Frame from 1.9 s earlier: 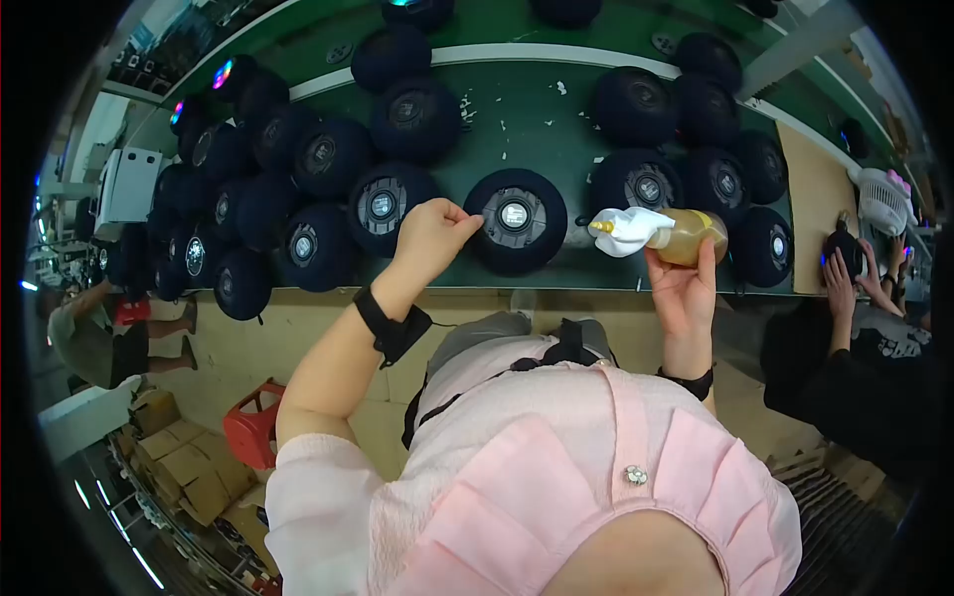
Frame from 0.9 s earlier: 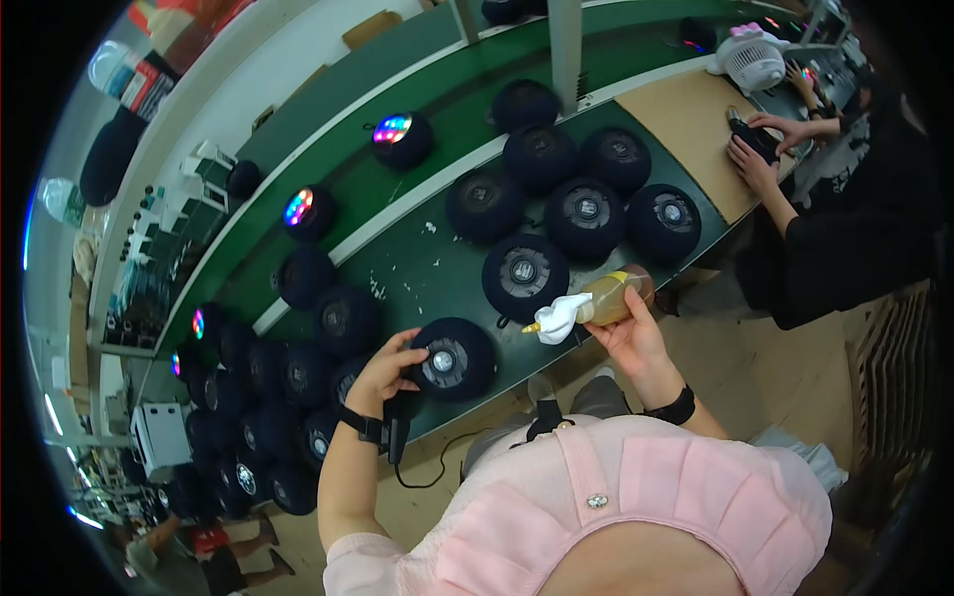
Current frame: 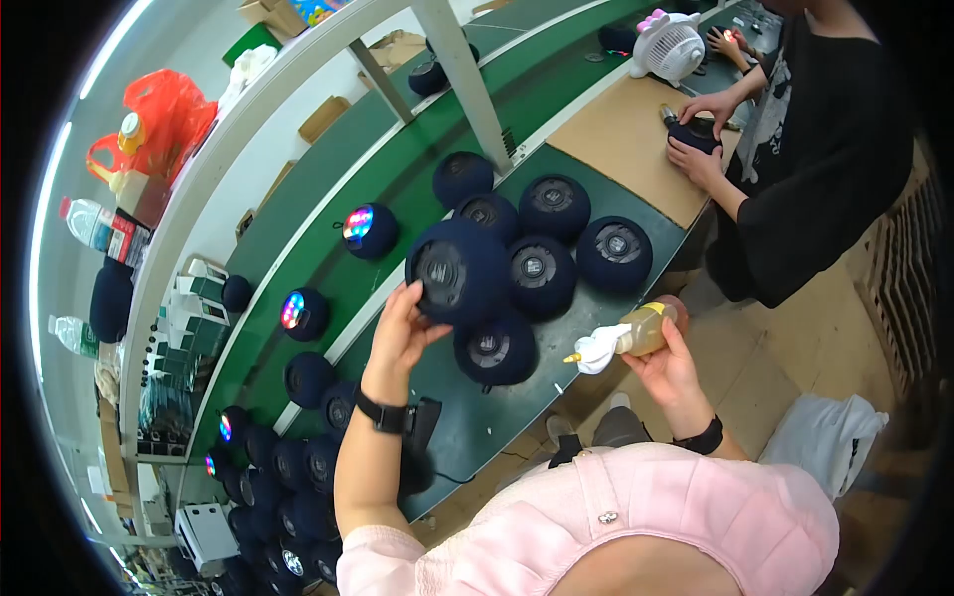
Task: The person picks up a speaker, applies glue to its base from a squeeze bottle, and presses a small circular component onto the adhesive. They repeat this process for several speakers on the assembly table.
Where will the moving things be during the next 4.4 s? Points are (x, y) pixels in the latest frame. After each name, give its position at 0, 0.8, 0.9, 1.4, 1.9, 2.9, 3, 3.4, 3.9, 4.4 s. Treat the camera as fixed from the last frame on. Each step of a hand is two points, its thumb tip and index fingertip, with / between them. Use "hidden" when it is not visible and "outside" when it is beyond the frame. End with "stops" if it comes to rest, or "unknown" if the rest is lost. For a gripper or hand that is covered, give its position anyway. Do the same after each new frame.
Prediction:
glue squeeze bottle with white cloth: (637, 331) (730, 345) (736, 347) (742, 340) (741, 353) (679, 336) (667, 342) (647, 367) (636, 370) (614, 347)
round navy speaker: (459, 273) (596, 150) (603, 152) (623, 158) (617, 154) (578, 160) stops
round navy speaker: (370, 231) (370, 231) (370, 231) (370, 231) (370, 231) (370, 231) (370, 231) (399, 203) (410, 194) (360, 285)
left hand: (415, 284)/(429, 279) (584, 145)/(570, 159) (595, 146)/(569, 160) (597, 174)/(586, 169) (649, 175)/(653, 159) (333, 255)/(340, 254) (351, 260)/(355, 266) (381, 208)/(386, 220) (397, 198)/(398, 201) (361, 301)/(329, 276)
right hand: (670, 318)/(646, 313) (756, 339)/(736, 335) (762, 341)/(742, 337) (768, 336)/(747, 333) (768, 349)/(751, 347) (706, 319)/(685, 322) (694, 324)/(672, 327) (676, 351)/(653, 355) (662, 353)/(642, 359) (642, 328)/(617, 335)

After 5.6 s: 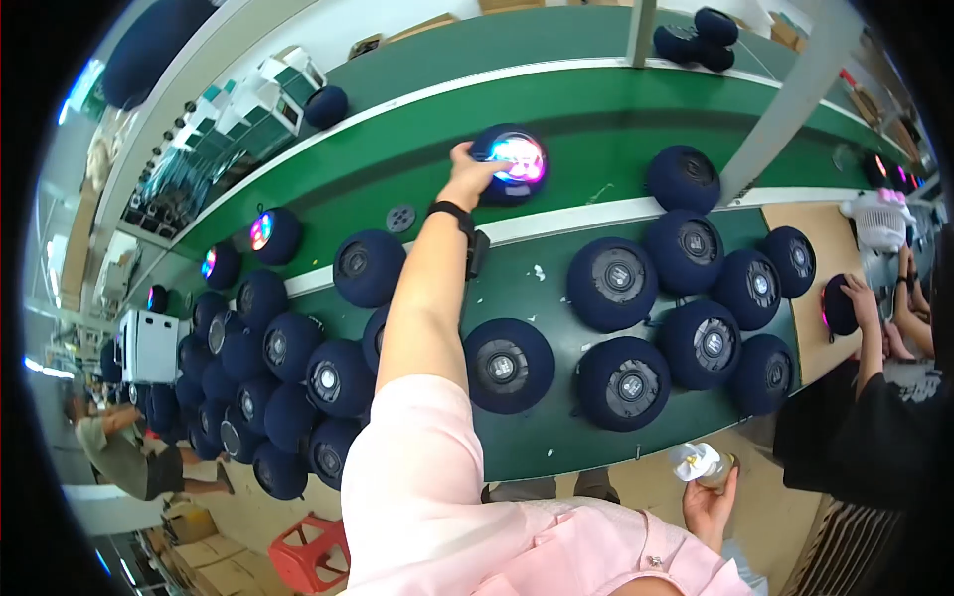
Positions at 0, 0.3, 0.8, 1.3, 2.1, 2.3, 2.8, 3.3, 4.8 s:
glue squeeze bottle with white cloth: (705, 465) (710, 463) (703, 462) (694, 459) (701, 429) (674, 421) (625, 403) (619, 367) (575, 388)
round navy speaker: (507, 365) (507, 365) (507, 365) (507, 365) (513, 394) (516, 432) (513, 439) (526, 446) (526, 446)
round navy speaker: (508, 164) (541, 197) (528, 277) (520, 273) stops
left hand: (512, 164)/(470, 143) (539, 228)/(550, 167) (528, 304)/(546, 251) (422, 486)/(448, 403) (510, 412)/(481, 372) (509, 451)/(482, 422) (506, 421)/(508, 412) (497, 415)/(499, 413) unknown
right hand: (739, 466)/(720, 454) (743, 464)/(726, 450) (741, 462)/(725, 445) (734, 458)/(710, 439) (756, 426)/(704, 391) (741, 417)/(690, 375) (694, 369)/(636, 351) (681, 342)/(641, 319) (591, 390)/(615, 340)

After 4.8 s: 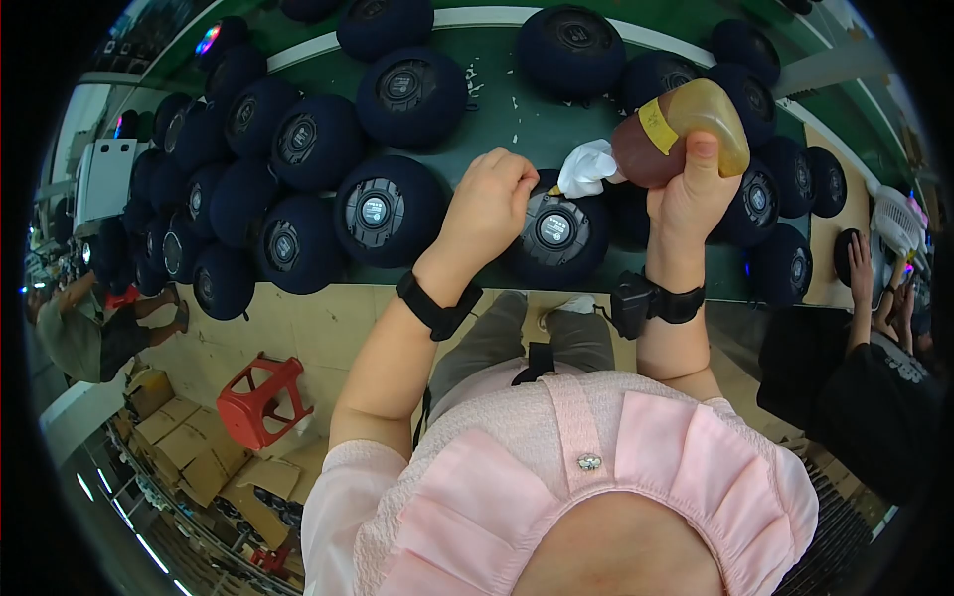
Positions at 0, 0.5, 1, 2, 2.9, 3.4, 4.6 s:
glue squeeze bottle with white cloth: (663, 140) (671, 156) (691, 160) (675, 175) (646, 166) (644, 187) (706, 191)
right hand: (701, 133)/(713, 106) (711, 160)/(717, 126) (760, 163)/(726, 126) (743, 167)/(706, 138) (665, 161)/(686, 126) (613, 217)/(687, 146) (757, 199)/(711, 159)

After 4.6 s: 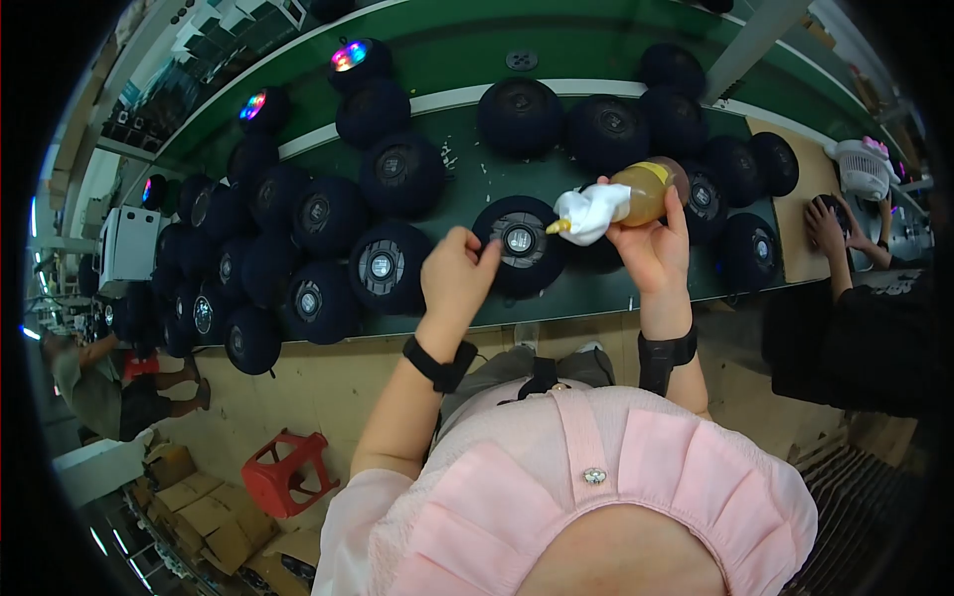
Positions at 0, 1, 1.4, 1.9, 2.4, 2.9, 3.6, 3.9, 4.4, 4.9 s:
glue squeeze bottle with white cloth: (634, 197) (619, 191) (614, 179) (606, 176) (589, 165) (581, 167) (581, 173) (587, 179) (623, 181) (614, 203)
left hand: (496, 247)/(475, 253) (487, 234)/(481, 236) (491, 230)/(485, 232) (480, 222)/(478, 214) (482, 223)/(480, 215) unknown
right hand: (675, 187)/(633, 170) (633, 191)/(637, 172) (630, 178)/(632, 161) (610, 175)/(621, 160) (581, 169)/(604, 147) (558, 181)/(594, 145) (557, 190)/(594, 155) (566, 193)/(602, 161) (644, 176)/(641, 164) (617, 208)/(635, 187)

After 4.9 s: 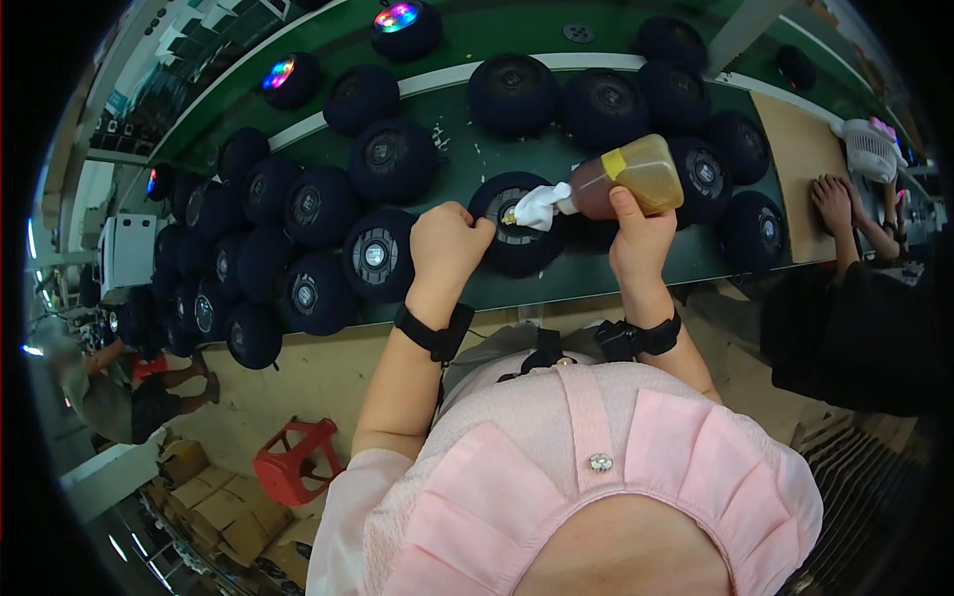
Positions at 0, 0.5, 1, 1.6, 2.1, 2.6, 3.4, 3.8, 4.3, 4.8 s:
glue squeeze bottle with white cloth: (611, 183) (601, 198) (587, 199) (590, 201) (594, 198) (638, 192) (727, 265) (733, 270) (766, 305) (778, 336)
round navy speaker: (517, 222) (517, 222) (517, 222) (517, 222) (517, 222) (519, 221) (530, 208) (532, 191) (680, 102) (791, 88)
left hand: (481, 226)/(466, 225) (465, 234)/(455, 223) (470, 235)/(455, 220) (474, 236)/(459, 225) (474, 235)/(459, 225) (507, 270)/(458, 209) (505, 221)/(499, 220) (503, 191)/(504, 194) (631, 95)/(624, 91) (787, 75)/(770, 75)
right hand: (614, 189)/(633, 165) (590, 212)/(614, 179) (561, 218)/(594, 177) (568, 222)/(603, 185) (587, 210)/(606, 183) (667, 187)/(641, 174) (762, 275)/(737, 255) (766, 281)/(741, 261) (794, 313)/(769, 294) (803, 352)/(788, 335)

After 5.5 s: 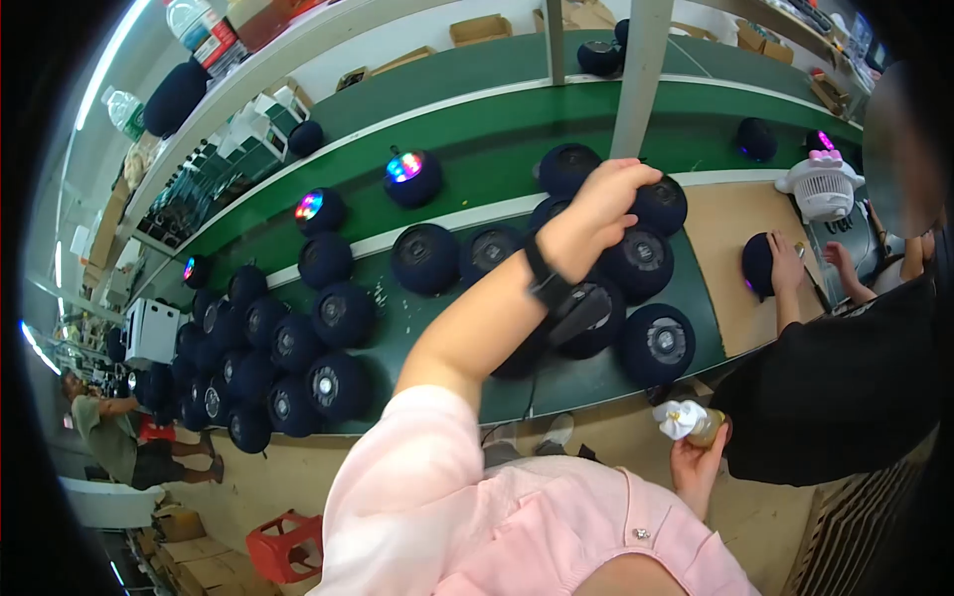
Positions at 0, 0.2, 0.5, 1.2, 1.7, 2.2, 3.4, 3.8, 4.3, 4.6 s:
glue squeeze bottle with white cloth: (693, 423) (672, 411) (650, 413) (646, 393) (687, 379) (657, 396) (565, 387) (589, 408) (600, 419) (602, 405)
round navy speaker: (514, 346) (514, 346) (514, 346) (514, 339) (554, 306) stops
round navy speaker: (413, 179) (413, 179) (413, 179) (413, 179) (413, 179) (413, 179) (413, 179) (461, 168) (458, 185) (453, 228)
left hand: (657, 172)/(647, 165) (474, 208)/(468, 191) (412, 273)/(392, 275) (496, 363)/(481, 319) (545, 326)/(519, 288) (454, 283)/(442, 272) (428, 316)/(432, 315) (439, 166)/(411, 161) (440, 189)/(445, 140) (430, 237)/(428, 194)
right hand: (728, 426)/(710, 414) (711, 411)/(688, 401) (689, 407)/(664, 398) (679, 398)/(655, 383) (715, 386)/(697, 372) (688, 402)/(668, 388) (601, 377)/(573, 368) (633, 403)/(607, 389) (638, 415)/(616, 405) (638, 399)/(614, 388)

